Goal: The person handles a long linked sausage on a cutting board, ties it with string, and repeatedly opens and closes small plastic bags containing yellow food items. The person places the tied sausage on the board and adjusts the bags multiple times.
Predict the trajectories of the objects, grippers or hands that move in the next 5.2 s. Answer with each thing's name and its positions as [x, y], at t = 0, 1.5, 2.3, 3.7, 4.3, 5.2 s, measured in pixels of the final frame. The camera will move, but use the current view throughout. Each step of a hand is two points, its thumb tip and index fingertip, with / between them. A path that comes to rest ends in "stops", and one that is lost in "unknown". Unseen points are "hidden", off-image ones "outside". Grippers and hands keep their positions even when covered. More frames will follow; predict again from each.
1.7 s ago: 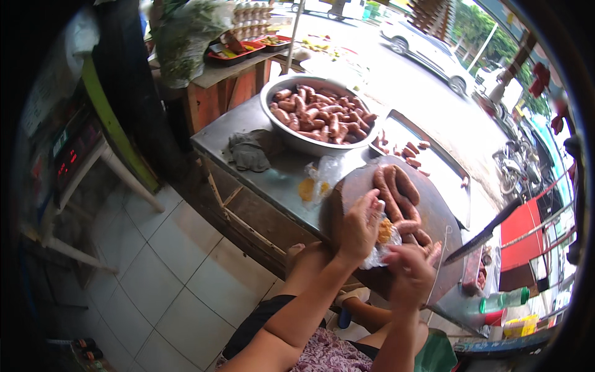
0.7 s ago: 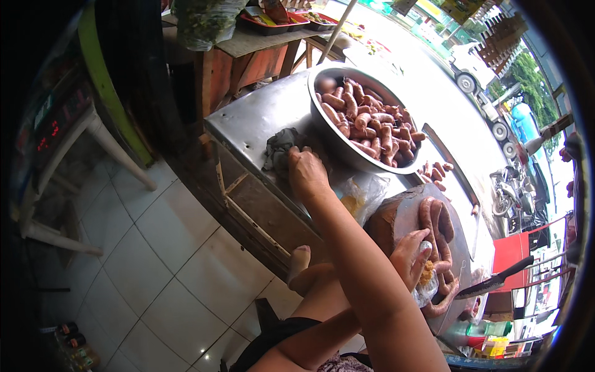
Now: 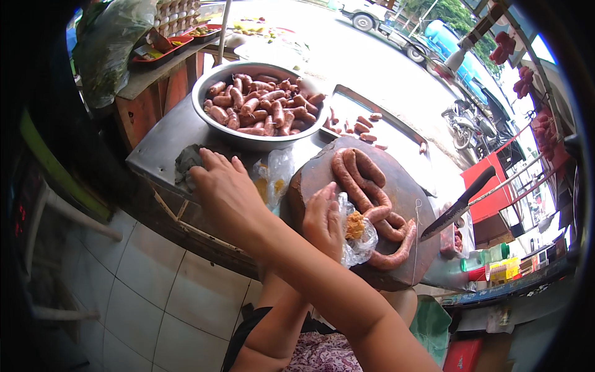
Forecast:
crumpled clear plastic bag: [356, 234] [354, 234] [357, 220] [364, 217] [361, 215] [360, 232]
golden fried food piece: [354, 225] [350, 228] [348, 209] [363, 213] [359, 210] [372, 220]
left hand: [335, 200]/[332, 184] [342, 239]/[358, 205] [350, 230]/[345, 183] [359, 223]/[357, 183] [350, 212]/[352, 179] [357, 228]/[364, 196]
right hand: [206, 188]/[196, 170] [382, 252]/[383, 244] [380, 251]/[382, 242] [362, 233]/[374, 211] [362, 231]/[371, 214] [373, 230]/[379, 212]

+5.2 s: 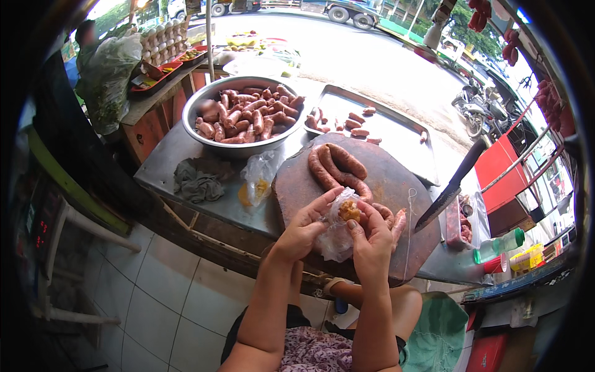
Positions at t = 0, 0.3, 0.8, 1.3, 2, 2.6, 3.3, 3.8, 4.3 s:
crumpled clear plastic bag: [337, 225] [337, 225] [335, 228] [332, 227] [333, 221] [296, 207] [203, 174] [230, 177] [205, 154]
golden fried food piece: [350, 212] [347, 213] [344, 213] [342, 213] [351, 208] [348, 205] [264, 159] [267, 173] [265, 187]
left hand: [332, 221]/[341, 189] [338, 214]/[344, 192] [341, 216]/[346, 201] [340, 213]/[341, 205] [321, 199]/[335, 189] [262, 193]/[275, 171] [183, 172]/[172, 165] [233, 184]/[227, 172] [205, 157]/[204, 156]
right hand: [350, 223]/[358, 203] [350, 224]/[355, 205] [349, 224]/[353, 206] [345, 220]/[349, 208] [361, 214]/[364, 205] [358, 212]/[371, 185] [272, 159]/[277, 134] [273, 166]/[268, 147] [268, 175]/[261, 160]

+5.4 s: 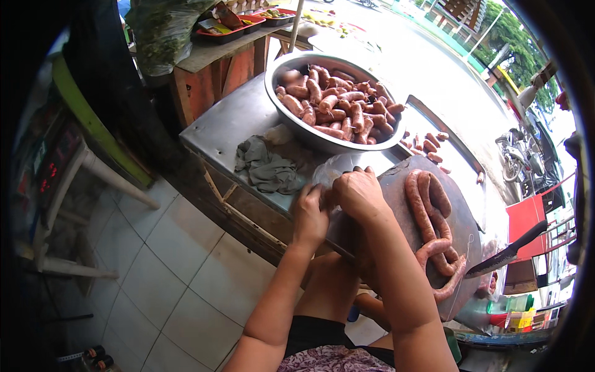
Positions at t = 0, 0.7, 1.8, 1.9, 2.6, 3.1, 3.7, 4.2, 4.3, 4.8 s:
left hand: [325, 202]/[323, 183] [315, 203]/[315, 181] [333, 194]/[329, 186] [333, 194]/[330, 187] [335, 197]/[328, 189] [329, 197]/[324, 191] [332, 195]/[323, 186] [333, 197]/[325, 192] [335, 198]/[326, 194] [334, 202]/[328, 198]
right hand: [340, 198]/[342, 196] [336, 193]/[340, 191] [340, 191]/[339, 187] [341, 190]/[339, 186] [335, 182]/[337, 183] [331, 179]/[336, 176] [331, 196]/[330, 189] [335, 195]/[336, 188] [335, 194]/[336, 186] [338, 191]/[338, 185]

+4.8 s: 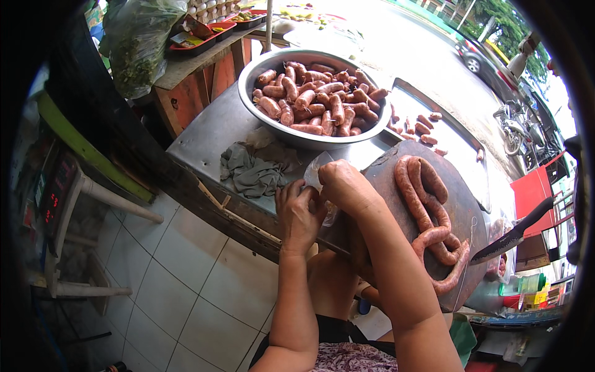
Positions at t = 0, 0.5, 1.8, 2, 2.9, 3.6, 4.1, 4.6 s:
clear plastic bag with yellow sauce: [318, 179] [323, 189] [316, 183] [313, 185] [310, 189] stops
left hand: [324, 202]/[317, 198] [318, 202]/[310, 193] [305, 203]/[303, 183] [305, 204]/[301, 183] [293, 202]/[294, 183] [299, 200]/[296, 182] [301, 204]/[306, 185] [308, 203]/[306, 185]
right hand: [327, 190]/[326, 184] [337, 177]/[332, 173] [319, 195]/[319, 191] [317, 198]/[318, 196] [314, 191]/[317, 189] [320, 187]/[321, 181] [322, 195]/[325, 193] [324, 202]/[328, 198]

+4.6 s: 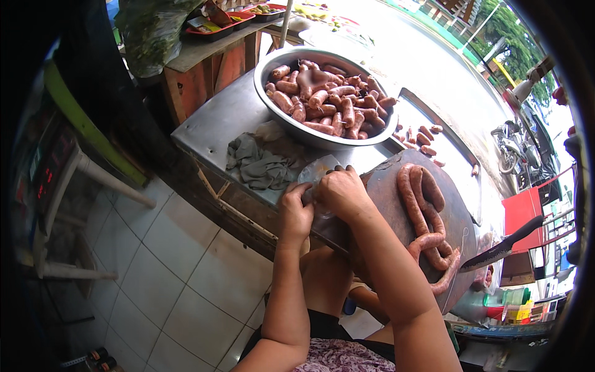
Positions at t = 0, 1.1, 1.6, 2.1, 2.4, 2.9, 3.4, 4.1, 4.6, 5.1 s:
golden fried food piece: hidden hidden [329, 177] [337, 168] [331, 166] [385, 246] [417, 291] [449, 345] hidden hidden
clear plastic bag with yellow sauce: [316, 190] [316, 190] [324, 190] [326, 190] [325, 191] [324, 188] [324, 188] [324, 188] [314, 180] [307, 181]
left hand: [309, 200]/[309, 183] [308, 201]/[310, 179] [307, 196]/[312, 175] [304, 193]/[305, 173] [303, 189]/[302, 171] [298, 187]/[293, 171] [288, 184]/[285, 170] [282, 183]/[279, 171] [281, 180]/[278, 170] [276, 180]/[275, 169]
right hand: [325, 200]/[330, 197] [321, 192]/[333, 186] [335, 174]/[335, 171] [345, 165]/[339, 167] [343, 162]/[337, 164] [414, 230]/[375, 220] unknown

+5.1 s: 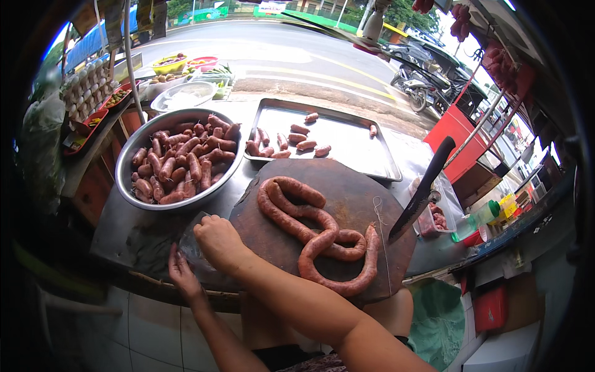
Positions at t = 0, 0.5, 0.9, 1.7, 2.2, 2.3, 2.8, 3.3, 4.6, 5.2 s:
clear plastic bag with yellow sauce: [193, 244] [193, 243] [190, 243] [189, 246] [205, 242] [206, 241] [204, 242] [196, 237] stops
left hand: [177, 253]/[173, 243] [169, 256]/[161, 246] [156, 298]/[148, 285] [206, 340]/[192, 330] [200, 256]/[186, 244] [206, 256]/[193, 244] [217, 261]/[198, 246] [216, 257]/[196, 243] [216, 259]/[198, 242] [219, 259]/[201, 241]
right hand: [204, 240]/[203, 236] [202, 238]/[201, 235] [197, 238]/[196, 235] [196, 238]/[194, 234] [213, 211]/[211, 203] [212, 211]/[211, 203] [214, 240]/[210, 232] [207, 242]/[207, 239] [210, 233]/[209, 226] [208, 236]/[207, 228]

